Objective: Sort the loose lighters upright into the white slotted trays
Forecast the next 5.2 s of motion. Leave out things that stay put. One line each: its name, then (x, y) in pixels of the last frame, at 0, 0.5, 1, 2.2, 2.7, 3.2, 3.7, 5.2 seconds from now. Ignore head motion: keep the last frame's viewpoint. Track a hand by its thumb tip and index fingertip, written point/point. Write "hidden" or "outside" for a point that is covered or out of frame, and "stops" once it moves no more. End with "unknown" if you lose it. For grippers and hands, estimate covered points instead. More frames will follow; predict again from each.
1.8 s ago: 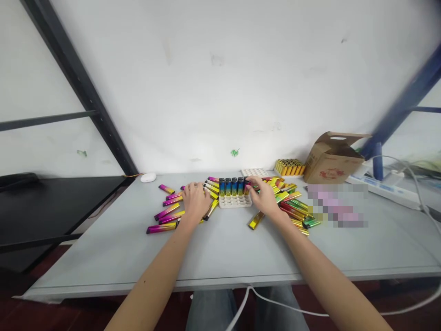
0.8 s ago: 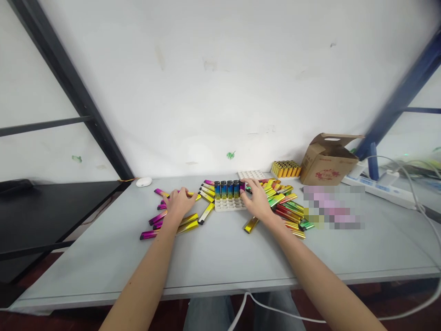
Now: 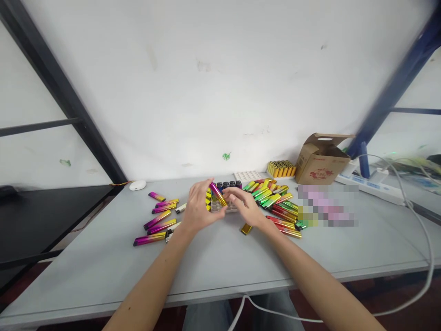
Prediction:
magenta and gold lighter: (218, 194) (238, 197) (243, 196) (232, 194) (235, 192) (235, 196) (228, 194) (215, 196)
left hand: (223, 204)/(213, 179) (223, 205)/(214, 178) (222, 211)/(215, 188) (220, 205)/(218, 188) (218, 204)/(216, 188) (211, 202)/(213, 199) (210, 208)/(213, 211) (218, 220)/(224, 212)
right hand: (229, 196)/(223, 195) (235, 189)/(231, 191) (237, 183)/(240, 197) (230, 182)/(230, 194) (236, 181)/(232, 195) (236, 185)/(231, 196) (223, 192)/(222, 190) (237, 187)/(239, 171)

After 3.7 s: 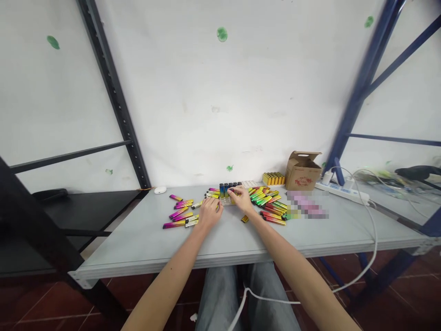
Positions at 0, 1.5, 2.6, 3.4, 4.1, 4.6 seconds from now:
magenta and gold lighter: (232, 192) (222, 194) stops
magenta and gold lighter: (184, 202) (184, 202) (184, 202) (187, 203) (190, 203) (211, 195)
left hand: (219, 204)/(221, 206) (224, 214)/(229, 208) (223, 210)/(226, 209) (189, 202)/(187, 199) (189, 204)/(189, 201) (214, 196)/(213, 190)
right hand: (228, 191)/(228, 191) (238, 188)/(240, 178) (244, 203)/(242, 206) (244, 203)/(242, 205) (245, 203)/(242, 206) (246, 201)/(243, 193)

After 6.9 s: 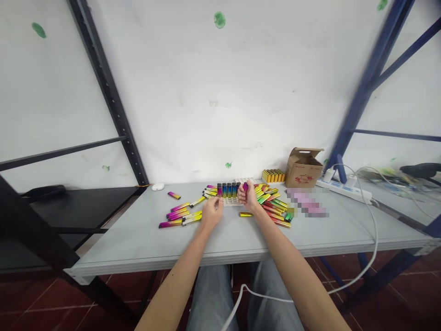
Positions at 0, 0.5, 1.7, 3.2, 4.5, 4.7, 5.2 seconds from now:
magenta and gold lighter: (245, 188) (249, 189) (227, 192) stops
magenta and gold lighter: (180, 207) (180, 207) (180, 207) (180, 207) (227, 193) (240, 190) (242, 189)
left hand: (221, 199)/(223, 203) (223, 207)/(223, 205) (225, 208)/(226, 204) (197, 200)/(196, 196) (229, 192)/(222, 180) (221, 193)/(215, 182) (228, 209)/(229, 206)
right hand: (246, 178)/(244, 190) (251, 180)/(246, 189) (232, 190)/(233, 187) (239, 191)/(234, 190) (229, 196)/(227, 193) (235, 192)/(235, 185) (241, 189)/(238, 188)

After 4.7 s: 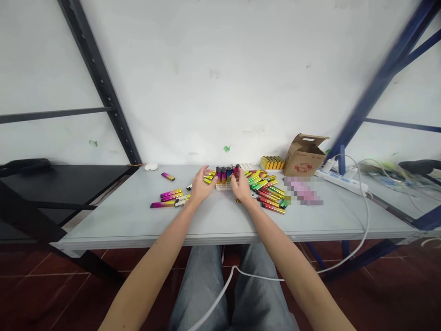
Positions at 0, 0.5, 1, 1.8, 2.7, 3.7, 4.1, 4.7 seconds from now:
magenta and gold lighter: (168, 177) (168, 177) (168, 177) (168, 177) (168, 177) (168, 177) (168, 177) (187, 176)
left hand: (216, 177)/(210, 165) (222, 193)/(224, 190) (221, 192)/(222, 191) (221, 192)/(222, 191) (221, 191)/(222, 191) (205, 177)/(208, 179) (186, 178)/(185, 183) (184, 182)/(185, 176)
right hand: (230, 177)/(231, 169) (237, 174)/(234, 173) (242, 168)/(239, 178) (244, 165)/(238, 177) (230, 176)/(230, 172) (233, 179)/(230, 169) stops

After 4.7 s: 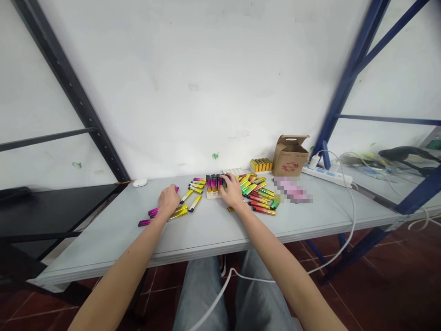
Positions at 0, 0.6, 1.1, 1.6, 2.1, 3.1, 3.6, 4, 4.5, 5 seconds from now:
magenta and gold lighter: (176, 189) (194, 179) (206, 187) (222, 182) (226, 183) (228, 183) (235, 184) stops
left hand: (175, 195)/(176, 189) (192, 182)/(195, 178) (204, 187)/(202, 179) (211, 194)/(212, 196) (216, 202)/(217, 199) (214, 201)/(216, 202) stops
right hand: (222, 186)/(220, 177) (223, 184)/(222, 175) (212, 184)/(212, 187) (225, 174)/(222, 176) (231, 173)/(226, 178) (232, 176)/(230, 183) (240, 173)/(236, 183) (237, 175)/(235, 184) stops

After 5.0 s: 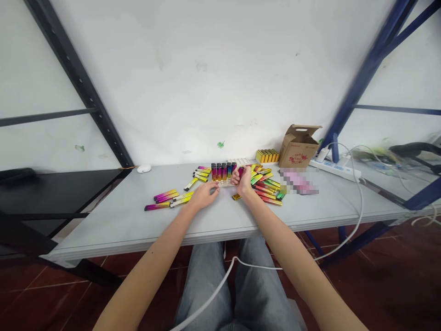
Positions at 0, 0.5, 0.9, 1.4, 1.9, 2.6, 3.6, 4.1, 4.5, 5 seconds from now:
magenta and gold lighter: (240, 173) (237, 170) (230, 172) stops
magenta and gold lighter: (165, 194) (165, 194) (165, 194) (165, 194) (165, 194) (166, 193) (223, 173) (235, 168) (239, 170) (241, 171)
left hand: (219, 190)/(221, 191) (219, 191)/(220, 191) (219, 193)/(220, 191) (207, 183)/(210, 180) (190, 182)/(194, 179) (169, 195)/(165, 195) (209, 174)/(210, 166) (217, 184)/(218, 186) (222, 191)/(223, 190) (216, 189)/(221, 187)
right hand: (242, 165)/(240, 174) (240, 161)/(235, 165) (230, 167)/(232, 166) (232, 171)/(229, 165) (232, 174)/(230, 165) (231, 173)/(231, 165) (222, 176)/(221, 171) (235, 165)/(232, 167) (244, 162)/(238, 172) (245, 162)/(240, 172)

